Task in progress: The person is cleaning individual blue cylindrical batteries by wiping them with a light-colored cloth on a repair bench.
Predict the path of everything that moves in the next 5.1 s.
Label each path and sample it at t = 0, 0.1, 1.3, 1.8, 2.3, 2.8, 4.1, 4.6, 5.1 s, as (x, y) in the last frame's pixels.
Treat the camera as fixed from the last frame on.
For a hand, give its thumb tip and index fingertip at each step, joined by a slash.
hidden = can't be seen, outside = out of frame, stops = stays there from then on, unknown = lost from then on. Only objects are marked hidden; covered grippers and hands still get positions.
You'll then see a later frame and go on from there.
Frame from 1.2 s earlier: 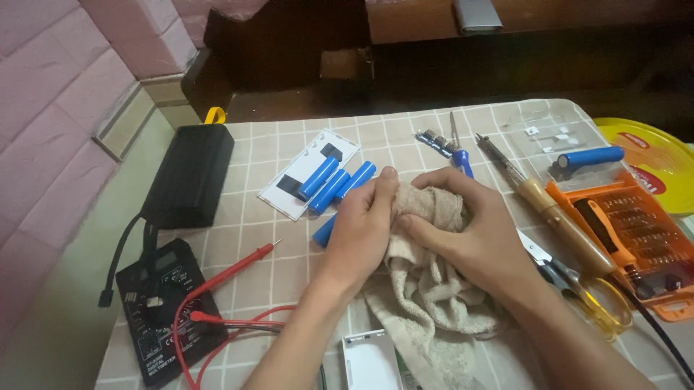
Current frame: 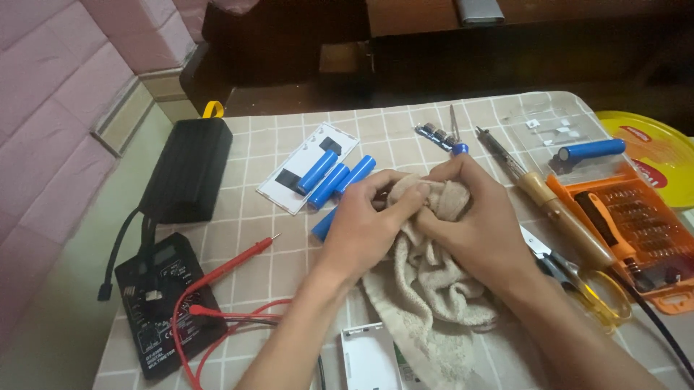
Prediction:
left hand: (434, 186)/(429, 187) (427, 181)/(427, 182) (421, 169)/(419, 209) (401, 166)/(414, 212) (407, 171)/(407, 203) (418, 175)/(398, 219) (419, 183)/(402, 217) stops
right hand: (422, 213)/(426, 180) (429, 214)/(426, 177) (415, 196)/(413, 170) (406, 201)/(412, 171) (414, 210)/(416, 190) (435, 213)/(434, 206) (431, 217)/(419, 197) (435, 214)/(418, 180) (436, 216)/(427, 205)

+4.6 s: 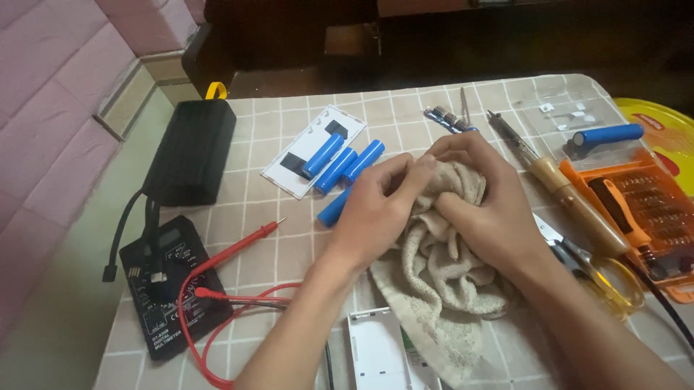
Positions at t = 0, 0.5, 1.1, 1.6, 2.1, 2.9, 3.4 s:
left hand: (431, 159)/(414, 200) (434, 161)/(414, 203) (434, 162)/(420, 203) (430, 162)/(426, 202) (435, 156)/(429, 202) (439, 163)/(415, 212) (439, 165)/(403, 210)
right hand: (447, 197)/(430, 162) (447, 199)/(437, 187) (452, 203)/(434, 177) (448, 201)/(438, 180) (454, 201)/(439, 177) (450, 200)/(459, 192) (450, 199)/(456, 198)

